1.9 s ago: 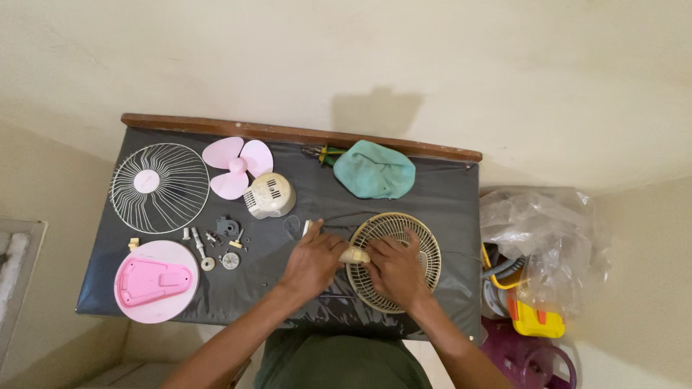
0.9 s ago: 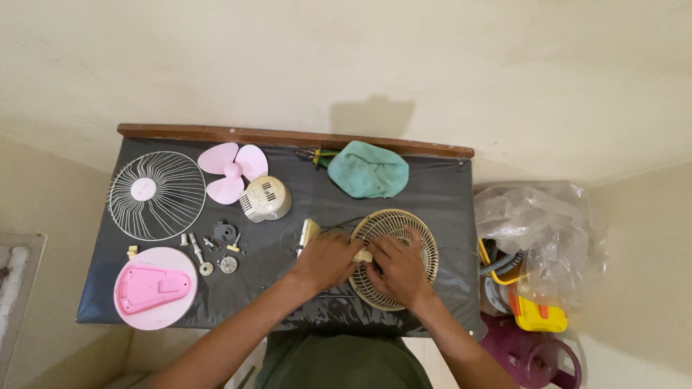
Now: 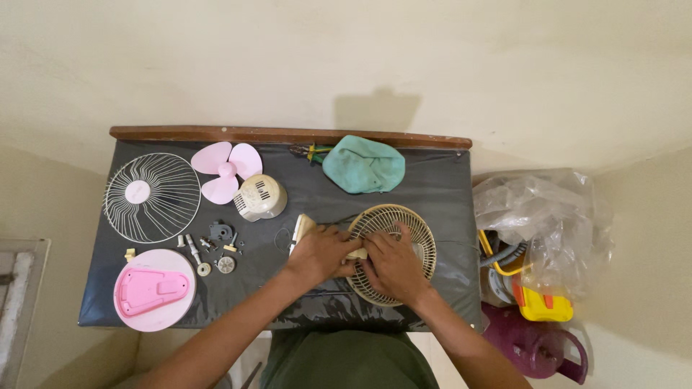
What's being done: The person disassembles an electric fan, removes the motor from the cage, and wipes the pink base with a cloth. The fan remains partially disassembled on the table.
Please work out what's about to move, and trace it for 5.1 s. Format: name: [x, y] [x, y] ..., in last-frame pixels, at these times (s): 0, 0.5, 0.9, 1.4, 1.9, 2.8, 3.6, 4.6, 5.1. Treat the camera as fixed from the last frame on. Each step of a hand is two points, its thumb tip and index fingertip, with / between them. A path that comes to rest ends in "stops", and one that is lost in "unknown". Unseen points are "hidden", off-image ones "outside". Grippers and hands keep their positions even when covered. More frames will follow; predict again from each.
left hand: [352, 265]/[352, 245] [348, 269]/[351, 247] [352, 270]/[355, 247] [349, 270]/[352, 245] [351, 269]/[353, 245] [355, 269]/[352, 248] [351, 270]/[353, 251] [334, 265]/[337, 247] [320, 248]/[324, 236]

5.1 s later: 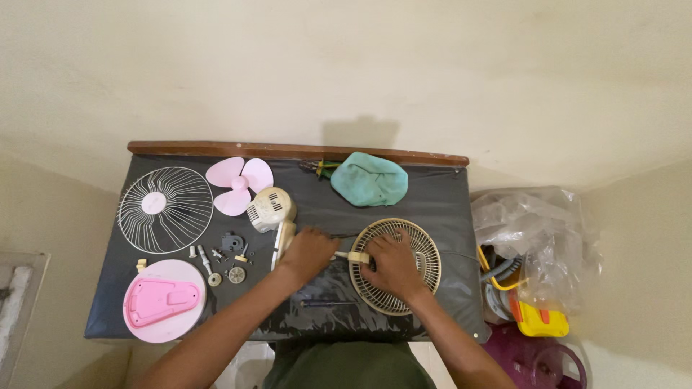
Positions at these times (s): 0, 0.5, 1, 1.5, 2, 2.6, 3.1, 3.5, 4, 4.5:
cream fan body with motor and rear cage: [376, 260] [372, 261] [366, 259] [362, 256] [357, 258] [366, 262] [376, 262] stops
left hand: [327, 255]/[330, 244] [323, 253]/[322, 251] [317, 260]/[315, 252] [311, 248]/[313, 239] [304, 256]/[317, 231] [346, 265]/[358, 243] [355, 255]/[366, 243] [355, 251]/[365, 242] [351, 258]/[359, 245] [341, 259]/[353, 248]
right hand: [364, 265]/[370, 256] [362, 264]/[365, 254] [352, 257]/[356, 247] [350, 254]/[356, 241] [361, 266]/[364, 238] [391, 287]/[402, 257] [383, 264]/[386, 245] [380, 259]/[381, 242] stops

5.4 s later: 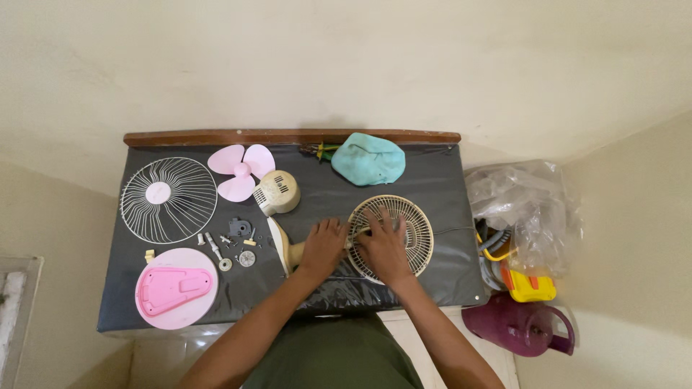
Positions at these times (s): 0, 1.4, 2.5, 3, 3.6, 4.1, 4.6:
dark blue screwdriver: [338, 278] hidden [386, 267] [378, 269] [380, 266] [375, 270] [378, 263]
left hand: [344, 252]/[346, 222] [341, 256]/[350, 226] [346, 253]/[346, 237] stops
right hand: [360, 248]/[360, 242] [332, 290]/[333, 278] [394, 261]/[397, 256] [388, 262]/[392, 257] [387, 251]/[397, 250] [387, 254]/[391, 256] [390, 252]/[393, 245]

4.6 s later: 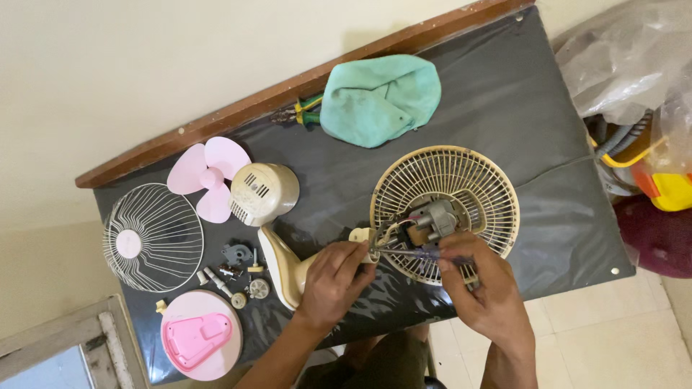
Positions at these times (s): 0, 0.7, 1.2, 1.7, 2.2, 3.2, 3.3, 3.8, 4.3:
dark blue screwdriver: [432, 255] [432, 255] [434, 258] [433, 260] [432, 260] [433, 261] [434, 262] [440, 261] [388, 300]
right hand: [442, 264]/[444, 251] [433, 264]/[447, 240] [433, 264]/[444, 236] [431, 271]/[444, 239] [429, 267]/[450, 235] [433, 273]/[447, 240] [434, 274]/[446, 244] [444, 271]/[455, 253] [396, 310]/[405, 302]

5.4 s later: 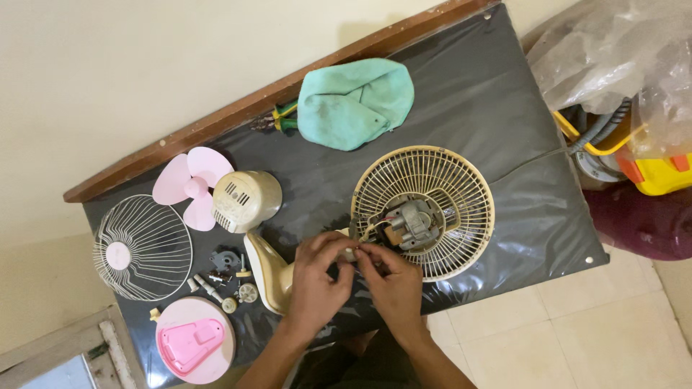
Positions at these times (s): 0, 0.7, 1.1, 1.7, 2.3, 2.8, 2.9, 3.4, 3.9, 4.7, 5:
small metal link with screw: [354, 231] [353, 230] [355, 233] [356, 234] [356, 235] [360, 237] [362, 238] [368, 241] [367, 243] [328, 270] [268, 324]
left hand: [345, 260]/[353, 242] [344, 259]/[353, 241] [348, 260]/[353, 243] [352, 257]/[352, 244] [352, 256]/[352, 245] [353, 256]/[353, 249] [352, 258]/[354, 249] [350, 260]/[350, 248] [353, 269]/[355, 256] [297, 314]/[288, 306] [225, 373]/[207, 365]
right hand: [360, 254]/[361, 244] [361, 254]/[360, 243] [364, 251]/[362, 240] [366, 252]/[362, 241] [365, 252]/[362, 241] [368, 253]/[366, 244] [368, 252]/[366, 243] [374, 259]/[372, 253] [372, 262]/[367, 254] [326, 299]/[325, 288] [259, 351]/[260, 338]

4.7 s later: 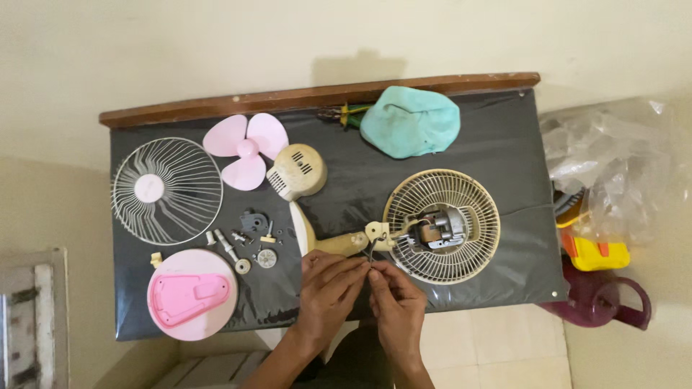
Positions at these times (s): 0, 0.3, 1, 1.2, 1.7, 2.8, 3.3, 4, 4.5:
small metal link with screw: [371, 253] [305, 288] [254, 273] [257, 268] [248, 264] [250, 249] stops
left hand: [364, 276]/[364, 265] [276, 316]/[269, 303] [211, 310]/[202, 290] [213, 310]/[202, 292] [201, 307]/[190, 284] [255, 348]/[254, 327] [370, 315]/[376, 294] [412, 245]/[412, 229] [408, 244]/[425, 229]
right hand: [374, 274]/[371, 266] [297, 308]/[296, 298] [225, 294]/[225, 286] [230, 293]/[232, 284] [202, 284]/[198, 277] [275, 348]/[272, 336] [428, 313]/[434, 291] [448, 259]/[448, 218] [458, 254]/[449, 213]

